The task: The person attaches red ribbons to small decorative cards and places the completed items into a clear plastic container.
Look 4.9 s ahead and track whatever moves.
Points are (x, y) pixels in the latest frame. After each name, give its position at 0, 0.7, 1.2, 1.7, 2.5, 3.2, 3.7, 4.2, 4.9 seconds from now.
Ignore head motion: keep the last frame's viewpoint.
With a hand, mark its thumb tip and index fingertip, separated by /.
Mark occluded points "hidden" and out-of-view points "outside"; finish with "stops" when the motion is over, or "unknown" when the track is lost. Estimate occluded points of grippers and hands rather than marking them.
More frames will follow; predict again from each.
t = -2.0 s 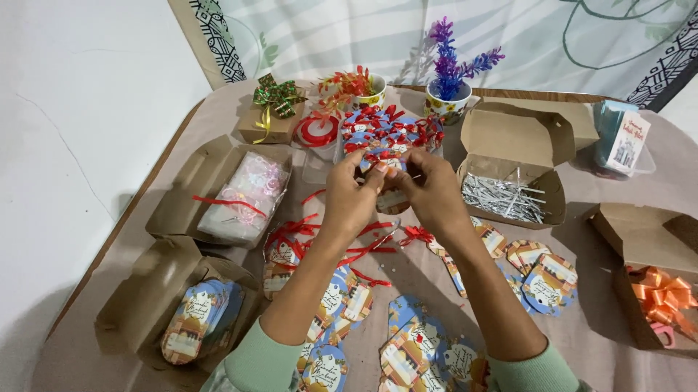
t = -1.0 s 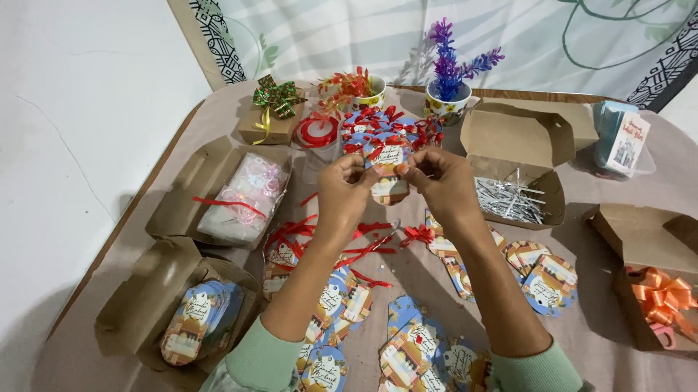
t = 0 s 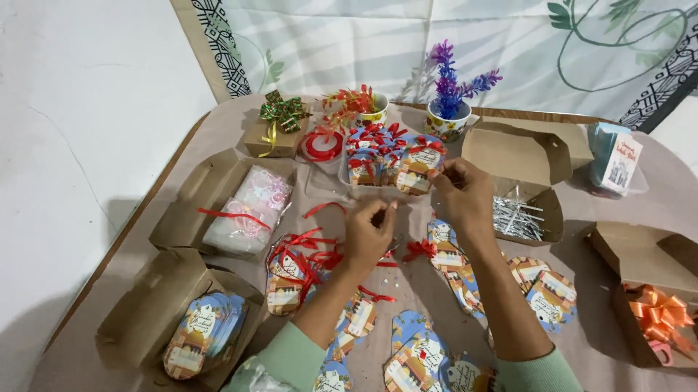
decorative card with red bow: (419, 167) (375, 165) (393, 163) (397, 161) (401, 167) stops
silver twist tie: hidden hidden hidden hidden hidden hidden (480, 189) (471, 174) (406, 183)
left hand: (395, 206)/(392, 217) (394, 206)/(390, 218) (393, 211)/(390, 219) (393, 206)/(390, 218) (392, 209)/(386, 221) (391, 208)/(387, 222) (394, 201)/(389, 219) (410, 198)/(410, 198) (401, 177)/(403, 172)
right hand: (433, 174)/(431, 176) (402, 171)/(395, 166) (389, 181)/(385, 185) (391, 179)/(391, 181) (488, 205)/(490, 204) (500, 190)/(497, 195) (492, 185)/(488, 186) (476, 175)/(475, 173) (409, 186)/(410, 183)

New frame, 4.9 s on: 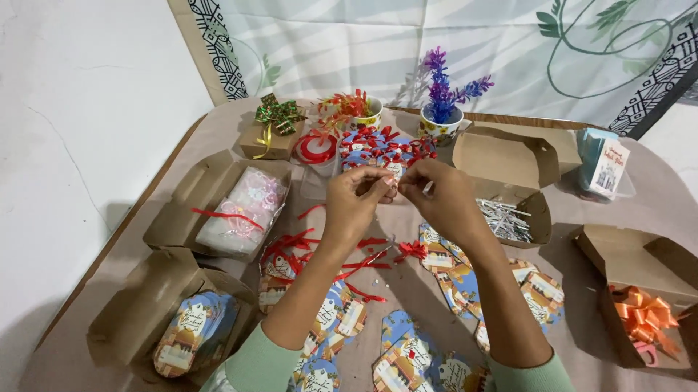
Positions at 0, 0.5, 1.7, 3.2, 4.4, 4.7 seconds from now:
silver twist tie: (397, 185) (396, 183) (402, 182) (404, 191) (403, 184) (424, 174)
left hand: (392, 179)/(394, 174) (394, 180)/(398, 173) (404, 182)/(406, 186) (399, 193)/(404, 191) (395, 193)/(397, 182) (407, 222)/(408, 210)
right hand: (401, 188)/(401, 185) (403, 186)/(398, 183) (410, 174)/(401, 176) (403, 181)/(396, 185) (405, 178)/(399, 181) (429, 164)/(425, 167)

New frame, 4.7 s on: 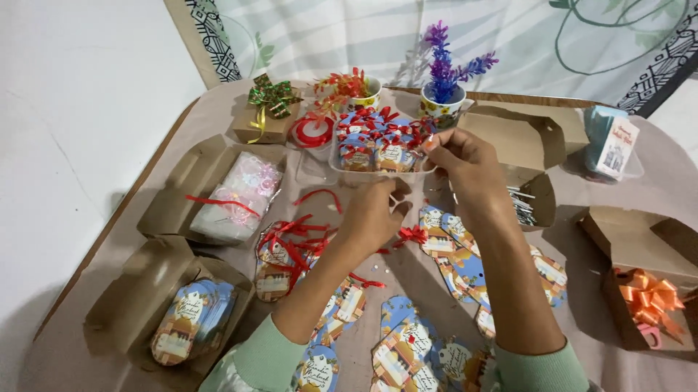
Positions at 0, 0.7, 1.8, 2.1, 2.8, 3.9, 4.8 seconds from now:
silver twist tie: (423, 156) (420, 157) (414, 160) (416, 154) (391, 161) (372, 158) (374, 157)
small red ribbon bow: (412, 234) (412, 234) (398, 211) (393, 189) (378, 165) stops
left hand: (406, 206)/(407, 194) (405, 230)/(411, 222) (398, 217)/(402, 211) (388, 189)/(393, 178) (373, 164)/(375, 153) (378, 162)/(369, 147) (379, 161)/(370, 143)
right hand: (428, 146)/(425, 149) (426, 148)/(421, 153) (420, 152)/(411, 156) (420, 152)/(411, 157) (409, 169)/(398, 163) (382, 165)/(384, 161) (385, 166)/(382, 163)

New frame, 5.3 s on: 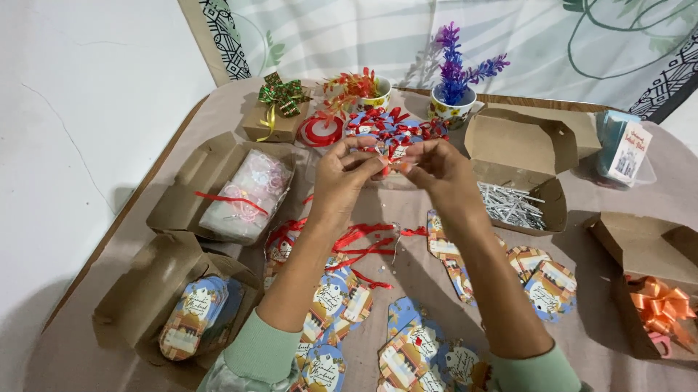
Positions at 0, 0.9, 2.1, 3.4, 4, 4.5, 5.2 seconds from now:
small red ribbon bow: (389, 166) (403, 173) (397, 169) (400, 168) (401, 168) (396, 168) (394, 170)
left hand: (387, 161)/(374, 141) (399, 176)/(388, 135) (397, 171)/(390, 145) (390, 167)/(390, 149) (391, 167)/(388, 154) (395, 168)/(388, 155) (388, 164)/(388, 161)
right hand: (404, 168)/(406, 156) (408, 170)/(406, 154) (402, 174)/(402, 168) (400, 172)/(395, 157) stops

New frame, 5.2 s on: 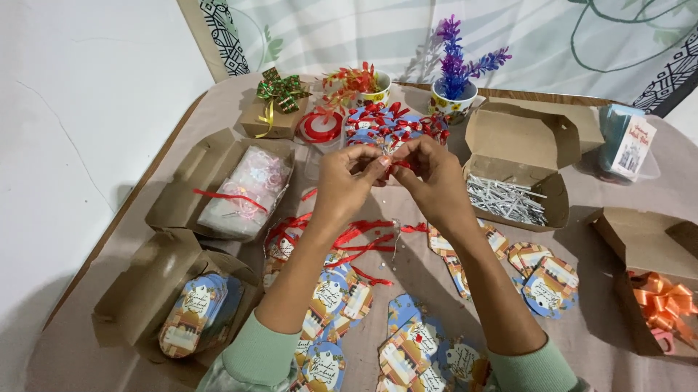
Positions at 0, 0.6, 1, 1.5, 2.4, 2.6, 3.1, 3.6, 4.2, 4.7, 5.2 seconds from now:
small red ribbon bow: (394, 166) (398, 166) (400, 167) (398, 168) (396, 171) (402, 170) (429, 158) (427, 158) (426, 158) (416, 159) (413, 160)
blue and tan decorative card: (437, 240) (437, 240) (437, 240) (437, 240) (437, 240) (437, 240) (437, 240) (437, 240) (442, 227) (419, 165) (416, 160)
left hand: (387, 160)/(388, 156) (391, 160)/(391, 157) (392, 158)/(394, 153) (391, 161)/(386, 144) (392, 162)/(391, 162) (397, 162)/(398, 158) (425, 220)/(424, 204) (452, 239)/(436, 213) (436, 215)/(434, 203) (400, 155)/(400, 140) (405, 155)/(404, 137)
right hand: (396, 172)/(392, 157) (391, 168)/(391, 165) (392, 170)/(389, 167) (391, 171)/(384, 169) (389, 173)/(387, 173) (402, 169)/(397, 171) (436, 157)/(425, 157) (430, 156)/(423, 157) (429, 156)/(420, 158) (416, 160)/(405, 157) (414, 158)/(407, 161)

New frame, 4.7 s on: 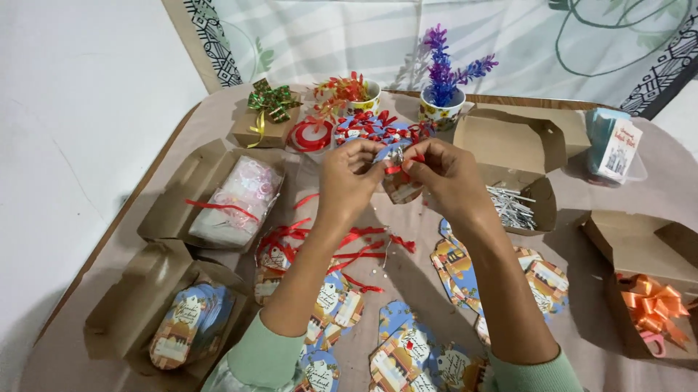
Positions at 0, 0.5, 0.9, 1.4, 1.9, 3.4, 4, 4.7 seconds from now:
blue and tan decorative card: (399, 173) (397, 168) (396, 167) (393, 171) (390, 179) (390, 189) stops
right hand: (401, 167)/(391, 164) (400, 165)/(393, 168) (404, 164)/(399, 167) (398, 164)/(400, 155) (401, 163)/(407, 149) (395, 169)/(393, 146) (395, 172)/(391, 151) (396, 168)/(395, 156)

